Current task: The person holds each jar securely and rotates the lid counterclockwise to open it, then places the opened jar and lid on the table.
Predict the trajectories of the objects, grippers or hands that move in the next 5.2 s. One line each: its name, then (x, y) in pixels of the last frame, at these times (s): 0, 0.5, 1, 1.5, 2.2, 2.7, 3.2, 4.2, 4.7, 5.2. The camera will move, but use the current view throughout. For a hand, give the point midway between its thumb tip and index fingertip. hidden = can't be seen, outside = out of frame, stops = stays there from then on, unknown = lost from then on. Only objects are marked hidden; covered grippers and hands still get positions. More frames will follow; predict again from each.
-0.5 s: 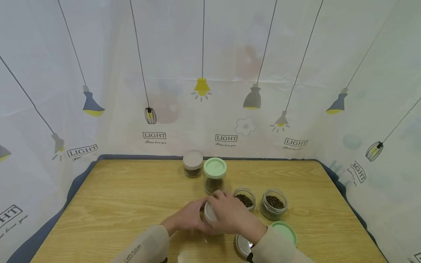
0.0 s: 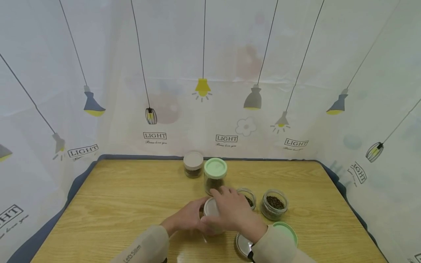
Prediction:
right hand: (207, 201) (208, 201) (207, 209) (203, 204) (207, 208) (204, 206) (208, 207) (209, 214) (210, 213) (212, 209)

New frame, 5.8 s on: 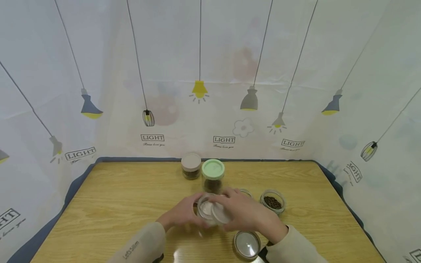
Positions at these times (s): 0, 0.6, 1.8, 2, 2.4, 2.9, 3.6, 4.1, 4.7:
pale gray jar lid: (220, 213) (224, 230) (217, 244) (215, 244) (212, 245) (213, 247) (214, 245) stops
right hand: (215, 210) (218, 228) (217, 240) (215, 240) (211, 238) (212, 241) (214, 238) (225, 228) (229, 220)

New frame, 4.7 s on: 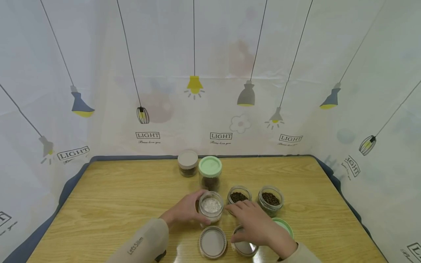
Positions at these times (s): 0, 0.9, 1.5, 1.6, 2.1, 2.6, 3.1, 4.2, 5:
short glass jar of coffee beans: (188, 169) (188, 169) (188, 169) (188, 169) (188, 169) (188, 168) (188, 167) (183, 172) (178, 185)
pale gray jar lid: (187, 158) (187, 158) (187, 158) (187, 158) (187, 158) (188, 159) (188, 158) (184, 163) (178, 177)
left hand: (213, 203) (206, 205) (188, 191) (186, 187) (182, 173) (187, 165) (191, 164) (186, 167) (182, 181)
right hand: (227, 218) (227, 217) (221, 205) (219, 203) (215, 202) (208, 202) (205, 203) (204, 205) (202, 208)

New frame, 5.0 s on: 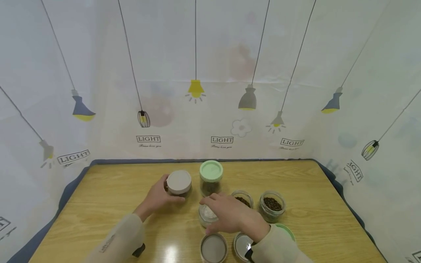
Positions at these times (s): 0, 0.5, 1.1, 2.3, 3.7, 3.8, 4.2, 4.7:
short glass jar of coffee beans: (179, 189) (180, 207) (187, 228) (187, 234) (194, 237) stops
pale gray jar lid: (179, 181) (179, 196) (190, 219) (192, 227) (201, 229) stops
left hand: (183, 185) (183, 198) (194, 219) (198, 228) (208, 229) stops
right hand: (203, 213) (199, 212) (192, 211) (189, 225) (198, 220) (198, 222) (199, 226) (194, 217)

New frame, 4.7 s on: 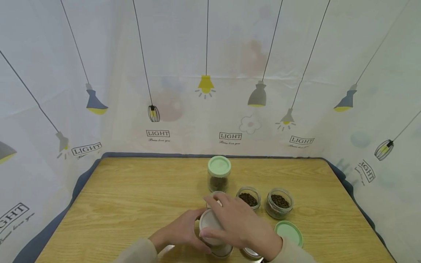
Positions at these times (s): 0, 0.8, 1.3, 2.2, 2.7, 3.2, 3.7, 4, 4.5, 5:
right hand: (203, 211) (204, 219) (206, 227) (205, 219) (206, 224) (204, 221) (204, 221) (205, 225) (207, 227) (204, 219)

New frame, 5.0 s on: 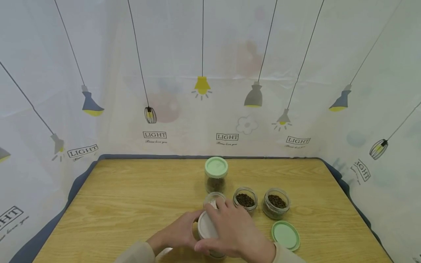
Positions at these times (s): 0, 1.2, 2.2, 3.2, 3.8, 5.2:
short glass jar of coffee beans: (201, 232) (203, 236) (205, 234) (187, 224) (182, 210) (184, 203)
pale gray jar lid: (209, 226) (209, 231) (213, 222) (216, 225) (207, 241) (194, 245)
left hand: (214, 227) (215, 233) (211, 229) (192, 220) (186, 206) (188, 199)
right hand: (200, 220) (204, 227) (206, 219) (209, 221) (199, 239) (191, 240)

